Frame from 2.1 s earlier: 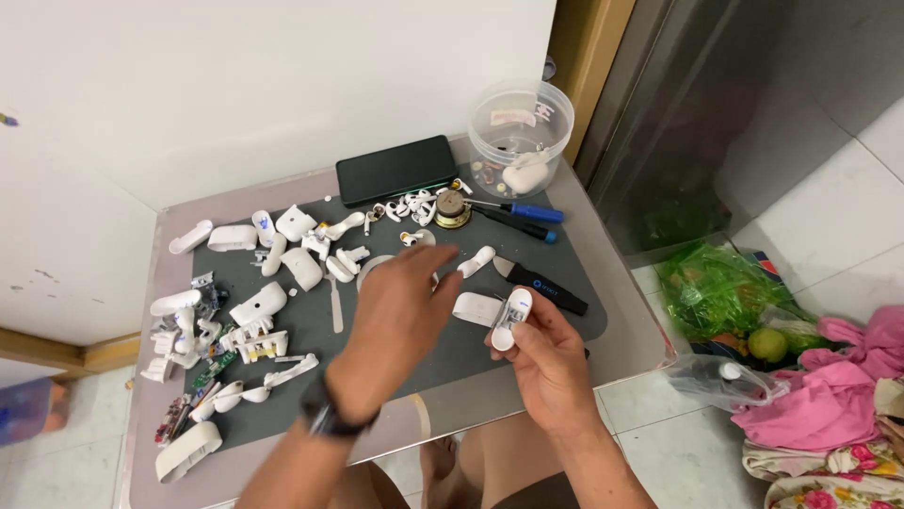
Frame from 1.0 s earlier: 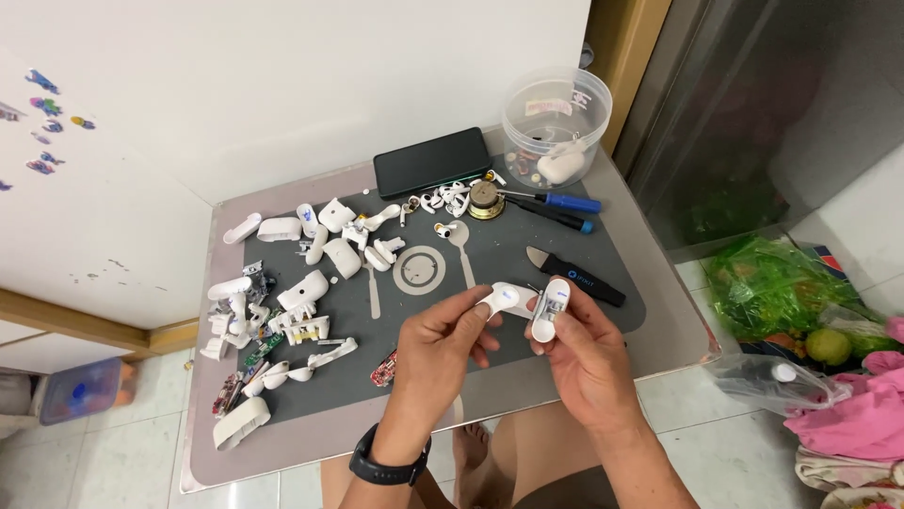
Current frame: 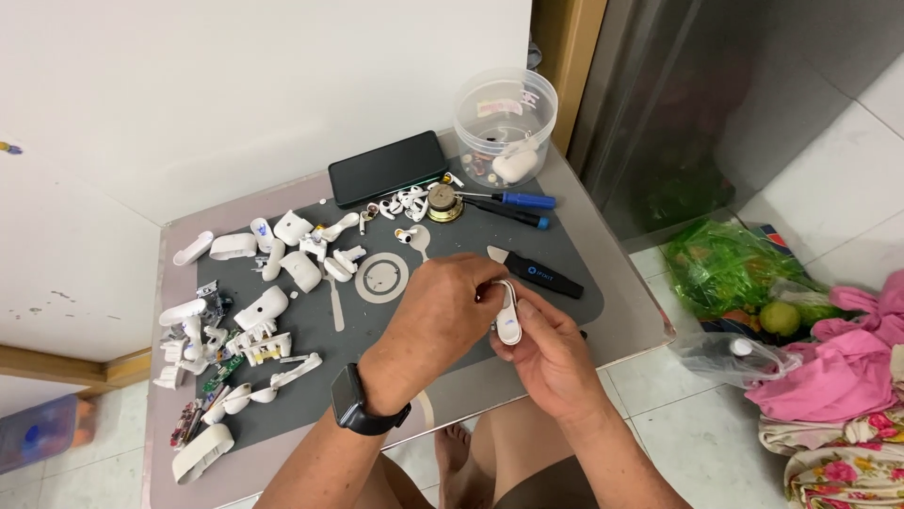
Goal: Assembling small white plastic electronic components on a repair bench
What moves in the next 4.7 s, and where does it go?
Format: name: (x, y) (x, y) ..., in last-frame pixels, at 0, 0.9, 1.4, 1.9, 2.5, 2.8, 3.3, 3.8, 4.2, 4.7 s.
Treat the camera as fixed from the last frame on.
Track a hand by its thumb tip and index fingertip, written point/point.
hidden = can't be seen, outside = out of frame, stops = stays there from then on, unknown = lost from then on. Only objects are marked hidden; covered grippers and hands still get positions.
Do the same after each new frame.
white earbud case lid: (507, 312) (474, 346) (466, 352) (461, 360) stops
white inner lid liner: (506, 311) (472, 343) (466, 350) (461, 358) (463, 355) (461, 357) (464, 357) (461, 360) (461, 354) (458, 353)
left hand: (496, 282)/(505, 275) (455, 341)/(458, 324) (442, 354)/(450, 335) (439, 357)/(452, 341) (457, 367)/(459, 343) (455, 366)/(458, 344) (464, 370)/(462, 345) (449, 357)/(454, 366) (453, 349)/(458, 351) (425, 342)/(455, 343)
right hand: (521, 307)/(505, 277) (482, 336)/(465, 305) (462, 349)/(451, 328) (465, 350)/(451, 333) (468, 352)/(459, 334) (480, 351)/(459, 336) (474, 354)/(462, 348) (470, 351)/(459, 349) (476, 340)/(457, 334) (477, 344)/(462, 336)

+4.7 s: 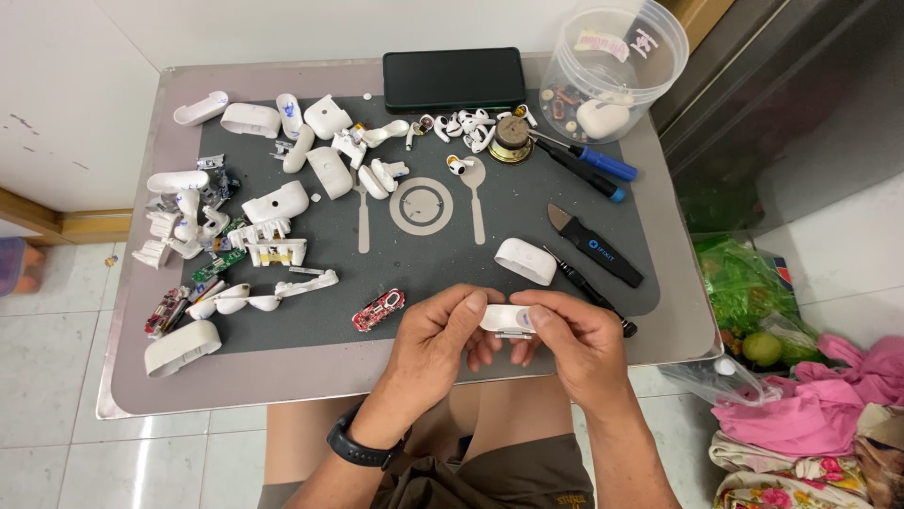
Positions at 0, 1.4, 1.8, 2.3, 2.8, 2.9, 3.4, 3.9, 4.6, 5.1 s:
white earbud case lid: (507, 321) (507, 338) (509, 338) (491, 312) (495, 307) (494, 308) (498, 313) (489, 307) (491, 284) (486, 288)
white inner lid liner: (507, 317) hidden (507, 337) (491, 311) (495, 305) (494, 306) hidden hidden hidden hidden
red circuit board assembly with white frame: (377, 310) (377, 310) (377, 310) (377, 310) (377, 310) (377, 310) (377, 310) (377, 310) (407, 298) (403, 302)
left hand: (478, 295)/(507, 304) (496, 318)/(491, 325) (484, 316)/(487, 323) (469, 305)/(474, 290) (471, 290)/(484, 273) (472, 289)/(485, 272) (481, 296)/(482, 273) (395, 335)/(379, 293) (413, 325)/(398, 280) (406, 324)/(398, 281)
right hand: (532, 312)/(514, 299) (520, 328)/(515, 323) (522, 323)/(511, 316) (569, 334)/(558, 321) (720, 420)/(719, 386) (690, 391)/(690, 357) (507, 332)/(507, 299) (498, 322)/(485, 309) (484, 290)/(499, 280) (481, 301)/(484, 277)

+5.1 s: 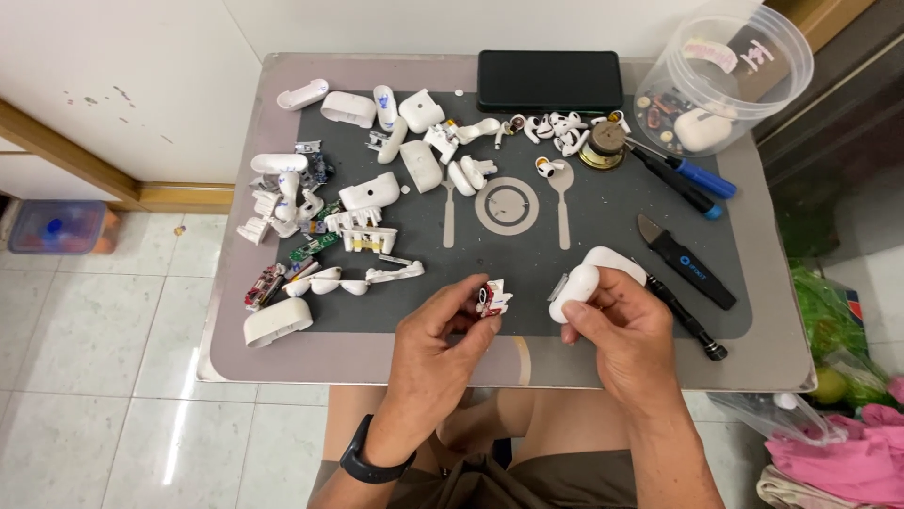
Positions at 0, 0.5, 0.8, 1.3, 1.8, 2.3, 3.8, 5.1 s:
white earbud case lid: (573, 293) (572, 300) (559, 307) (517, 306) (518, 306) (523, 306) (518, 322) (535, 306)
red circuit board assembly with white frame: (492, 298) (487, 300) (489, 300) (490, 292) (489, 296) (486, 301) (478, 314) (478, 320)
left hand: (496, 321)/(491, 278) (492, 320)/(489, 281) (497, 320)/(493, 287) (488, 316)/(481, 263) (488, 326)/(480, 268) (486, 326)/(477, 267) (483, 329)/(470, 269) (493, 324)/(493, 289)
right hand: (568, 306)/(572, 281) (568, 314)/(570, 290) (556, 323)/(552, 303) (516, 317)/(507, 300) (511, 315)/(511, 292) (523, 312)/(520, 292) (518, 333)/(513, 313) (536, 318)/(535, 294)

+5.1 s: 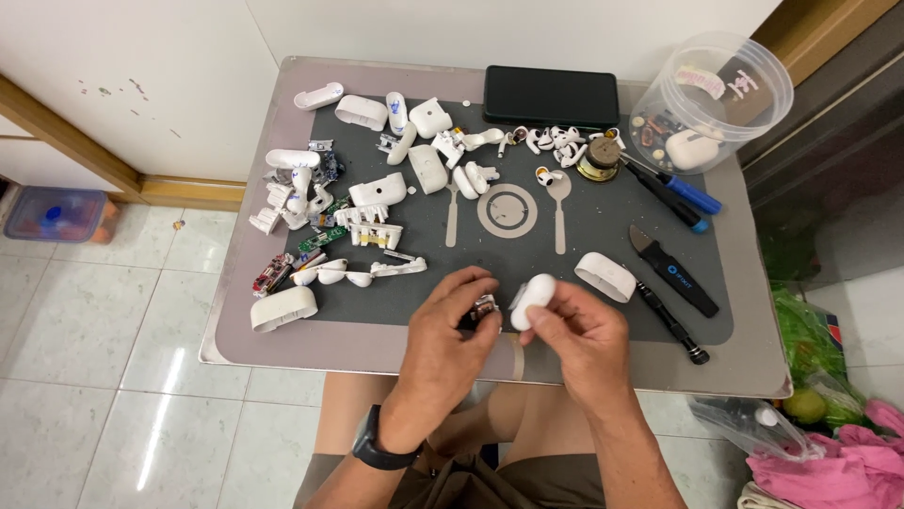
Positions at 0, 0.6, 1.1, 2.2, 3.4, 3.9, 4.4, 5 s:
white earbud case lid: (533, 301) (564, 257) (577, 252) (555, 257) stops
red circuit board assembly with white frame: (479, 311) (534, 311) (546, 307) (539, 313) (546, 313) (547, 313) (546, 313) (541, 318)
left hand: (493, 315)/(494, 282) (541, 325)/(551, 284) (548, 320)/(543, 277) (546, 332)/(539, 305) (535, 333)/(534, 312) (535, 332)/(537, 295) (534, 330)/(536, 302) (540, 335)/(535, 293)
right hand: (534, 312)/(533, 290) (564, 264)/(560, 255) (591, 260)/(572, 259) (570, 261)/(553, 256) (575, 256)/(554, 264) (570, 254)/(551, 255) (573, 253)/(549, 261) (575, 254)/(548, 268)

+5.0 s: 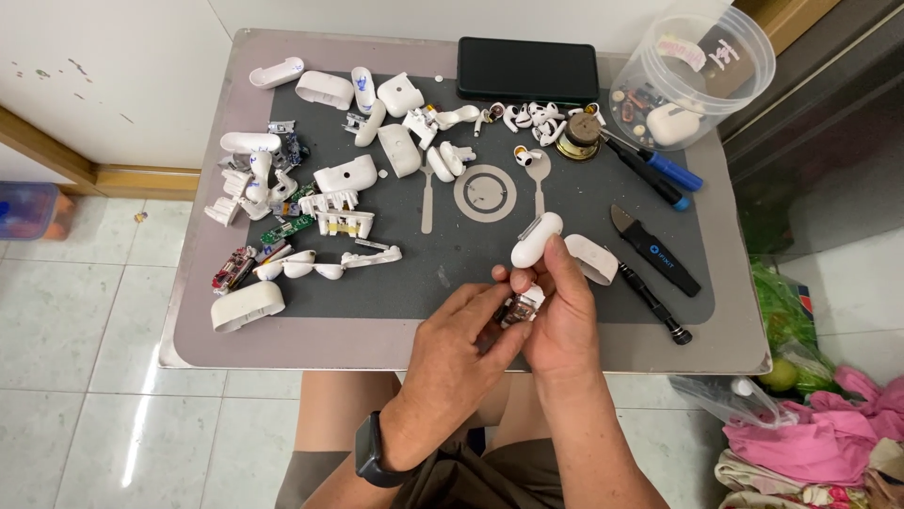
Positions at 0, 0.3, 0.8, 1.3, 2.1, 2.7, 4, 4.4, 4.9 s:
white earbud case lid: (537, 240) (535, 241) (529, 275) (501, 283) (482, 296) (484, 297) (508, 290) (500, 292) (476, 307)
red circuit board assembly with white frame: (521, 307) (516, 307) (446, 296) (454, 284) (450, 290) (449, 291) (453, 266) (445, 261) (445, 261)
left hand: (520, 325)/(514, 281) (517, 327)/(521, 292) (433, 307)/(449, 281) (455, 306)/(437, 248) (443, 299)/(444, 256) (440, 297)/(445, 258) (461, 265)/(458, 240) (481, 315)/(466, 270) (479, 321)/(482, 283)
right hand: (555, 238)/(527, 253) (554, 241)/(524, 256) (544, 273)/(529, 256) (507, 297)/(498, 269) (482, 304)/(476, 266) (484, 303)/(476, 268) (520, 297)/(521, 256) (512, 302)/(512, 264) (549, 309)/(558, 281)

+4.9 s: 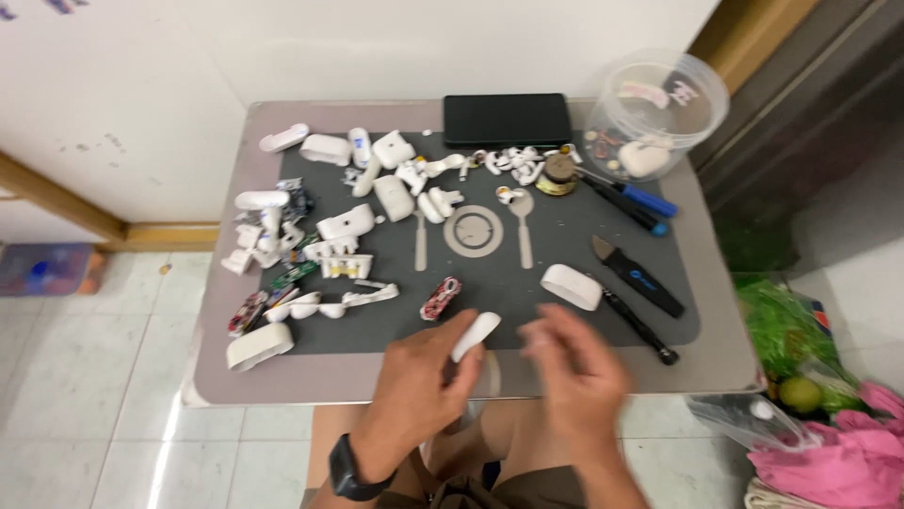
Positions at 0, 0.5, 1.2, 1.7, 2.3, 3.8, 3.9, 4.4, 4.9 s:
white earbud case lid: (475, 336) (494, 327) (494, 326) (496, 320) (492, 326) (492, 326) (492, 326) hidden hidden
red circuit board assembly with white frame: (441, 297) (441, 297) (441, 297) (441, 297) (446, 296) (460, 325) (458, 323) (483, 327) (494, 328)
white earbud case body shell: (571, 286) (567, 286) (568, 292) (562, 298) (583, 295) (509, 302) (509, 301) (500, 305) (497, 310)
left hand: (475, 349)/(476, 313) (501, 340)/(481, 307) (504, 340)/(485, 306) (490, 345)/(480, 314) (448, 322)/(427, 277) (453, 326)/(448, 301) (449, 321)/(442, 294) (474, 323)/(468, 302) (482, 308)/(473, 318)
right hand: (540, 335)/(546, 308) (573, 302)/(573, 279) (573, 308)/(577, 279) (561, 316)/(573, 294) (574, 309)/(586, 282) (530, 311)/(532, 292) (530, 311)/(532, 291) (530, 313)/(524, 299) (532, 318)/(516, 310)

